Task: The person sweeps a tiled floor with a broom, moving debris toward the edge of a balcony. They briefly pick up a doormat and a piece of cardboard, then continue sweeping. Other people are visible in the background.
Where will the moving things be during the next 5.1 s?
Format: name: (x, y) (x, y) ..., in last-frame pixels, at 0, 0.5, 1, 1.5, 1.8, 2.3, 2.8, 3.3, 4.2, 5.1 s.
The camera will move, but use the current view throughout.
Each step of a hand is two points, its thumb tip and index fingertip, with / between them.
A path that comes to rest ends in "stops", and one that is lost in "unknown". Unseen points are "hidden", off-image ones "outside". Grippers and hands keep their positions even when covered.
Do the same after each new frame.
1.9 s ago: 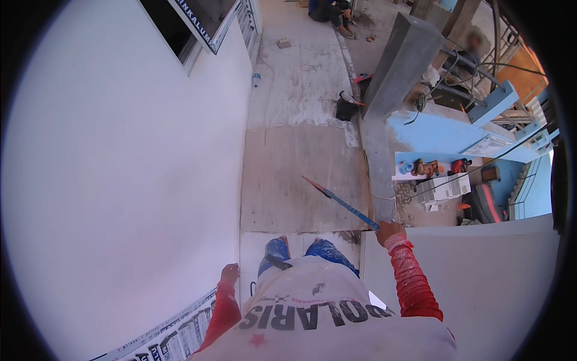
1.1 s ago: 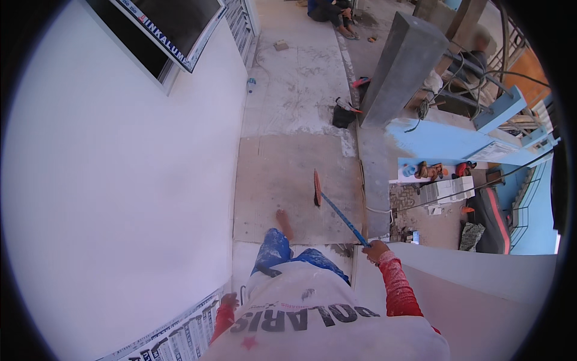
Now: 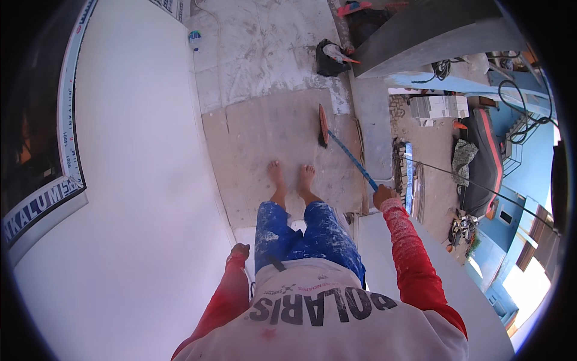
broom with blue handle and orange head: (345, 151) (371, 165) (366, 131) (369, 125) (369, 126) (365, 124) (363, 124) (367, 132) (364, 221) (347, 249)
large cardboard sheet: (279, 152) (279, 152) (279, 152) (279, 152) (279, 152) (279, 152) (279, 152) (279, 152) (279, 152) (294, 152)
black bucket with white plastic and orange tool: (331, 59) (331, 59) (331, 59) (330, 51) (334, 35) (373, 31) (368, 35) stops
left hand: (248, 241)/(245, 244) (269, 133)/(261, 134) (331, 83)/(326, 90) (330, 57)/(329, 63) (346, 32)/(342, 38) (374, 32)/(368, 37) (369, 48)/(365, 48) (279, 103)/(274, 103) (274, 213)/(270, 212) (275, 191)/(279, 195)
right hand: (375, 195)/(380, 194) (385, 221)/(387, 220) (394, 186)/(398, 189) (405, 162)/(410, 168) (400, 163)/(404, 169) (388, 161)/(391, 168) (381, 160)/(383, 165) (385, 173)/(389, 181) (358, 286)/(359, 289) (347, 291)/(347, 295)

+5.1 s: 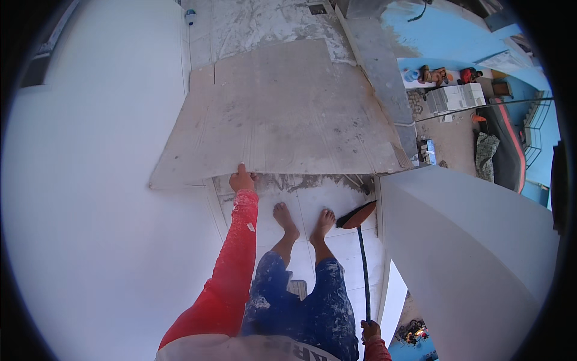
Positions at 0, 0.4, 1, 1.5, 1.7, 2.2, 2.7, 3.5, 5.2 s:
broom with blue handle and orange head: (363, 257) (369, 260) (374, 227) (361, 134) (349, 70) (338, 4) outside outside outside
large cardboard sheet: (275, 117) (273, 80) (268, 42) outside outside outside outside outside outside
left hand: (239, 162)/(247, 169) (186, 51)/(189, 66) outside unknown
right hand: (362, 322)/(363, 328) (373, 298)/(374, 306) (378, 266)/(379, 278) (387, 173)/(392, 184) (393, 113)/(398, 125) (340, 25)/(337, 31) (292, 8)/(285, 10) outside outside

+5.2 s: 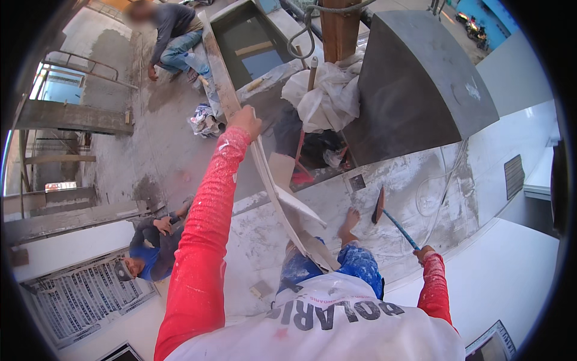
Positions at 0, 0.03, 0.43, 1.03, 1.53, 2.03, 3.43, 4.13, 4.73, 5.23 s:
broom with blue handle and orange head: (397, 225) (396, 223) (380, 232) (350, 274) (365, 262) (379, 259) (376, 246) (410, 265) (440, 263) (480, 233)
large cardboard sheet: (278, 190) (277, 190) (271, 157) (303, 111) (302, 119) (304, 126) (300, 99) (307, 120) hidden hidden
left hand: (256, 121)/(250, 115) (258, 115)/(253, 110) (304, 107)/(298, 103) (303, 26)/(299, 35) (306, 43)/(301, 43) (315, 117)/(287, 101) (303, 98)/(289, 92) (300, 222)/(296, 219) (367, 198)/(360, 195) (456, 150)/(451, 146)
right hand: (415, 252)/(419, 259) (414, 253)/(418, 260) (383, 285)/(384, 291) (343, 318)/(341, 326) (351, 312)/(349, 317) (370, 303)/(369, 306) (382, 288)/(380, 295) (404, 300)/(401, 303) (421, 300)/(418, 303) (463, 268)/(460, 271)

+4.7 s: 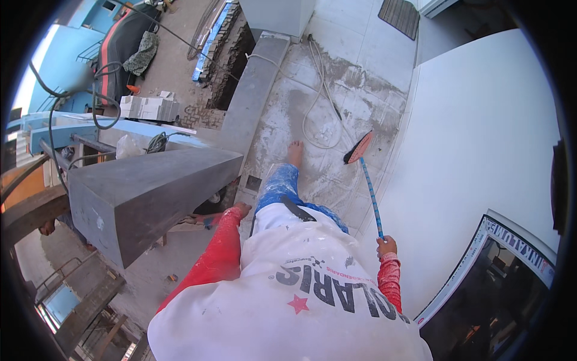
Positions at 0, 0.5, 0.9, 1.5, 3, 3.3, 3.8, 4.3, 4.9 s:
broom with blue handle and orange head: (371, 188) (392, 118) (387, 60) (356, 44) (319, 65) (306, 109) (308, 99) (332, 102) (334, 83)
white electrical cable: (323, 95) (323, 95) (323, 95) (319, 91) (187, 138) (184, 167) (174, 196) (189, 193) (207, 154)
left hand: (250, 207)/(248, 207) (283, 83)/(277, 84) (311, 102)/(303, 102) (322, 90)/(318, 92) (202, 138)/(209, 148) (194, 165)/(201, 173) (185, 192)/(192, 200) (198, 193)/(205, 204) (220, 172)/(223, 186)
right hand: (378, 239)/(380, 241) (398, 176)/(397, 180) (402, 90)/(400, 92) (362, 53)/(363, 52) (327, 92)/(332, 88) (343, 146)/(342, 136) (322, 136)/(326, 123) (354, 145)/(355, 137) (346, 125)/(350, 117)

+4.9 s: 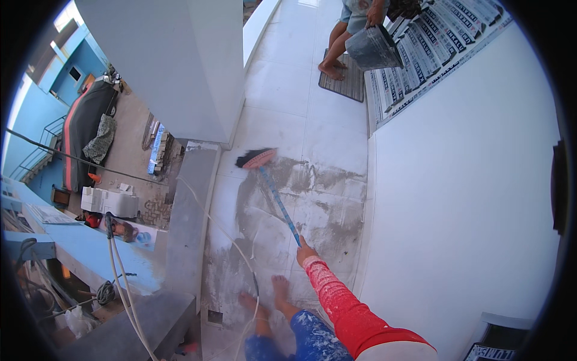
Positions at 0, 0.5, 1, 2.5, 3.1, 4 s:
broom with blue handle and orange head: (277, 199) (293, 266) (275, 263) (334, 138) (350, 268) (369, 228)
white electrical cable: (144, 341) (148, 360) outside (178, 281) (184, 243) (188, 212)
left hand: outside outside outside (183, 293)/(186, 303) (186, 259)/(186, 272) (189, 237)/(178, 246)
right hand: (298, 248)/(302, 235) (334, 338)/(337, 323) (312, 316)/(313, 300) (340, 184)/(340, 184) (373, 339)/(376, 330) (381, 302)/(385, 293)

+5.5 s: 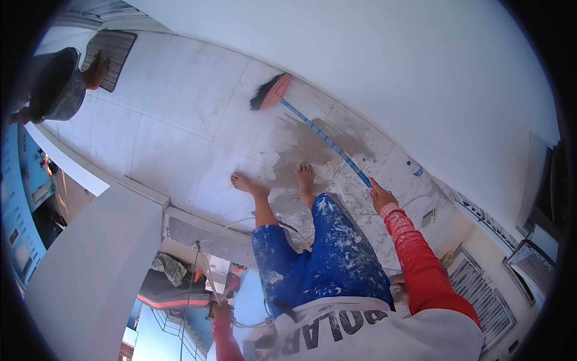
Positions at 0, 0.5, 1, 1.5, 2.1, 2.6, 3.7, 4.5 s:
broom with blue handle and orange head: (321, 134) (305, 135) (346, 182) (276, 151) (315, 214) (285, 220) (227, 244) (245, 252)
white electrical cable: (216, 296) (218, 324) (231, 312) (235, 319) outside outside outside outside
left hand: (227, 302)/(231, 309) (225, 324)/(235, 333) (237, 313)/(245, 322) (238, 317)/(249, 324) outside outside outside outside
right hand: (371, 190)/(371, 176) (376, 185)/(371, 172) (394, 229)/(395, 218) (322, 182)/(319, 167) (383, 225)/(374, 212) (332, 218)/(320, 208) (256, 238)/(247, 231) (281, 245)/(269, 234)

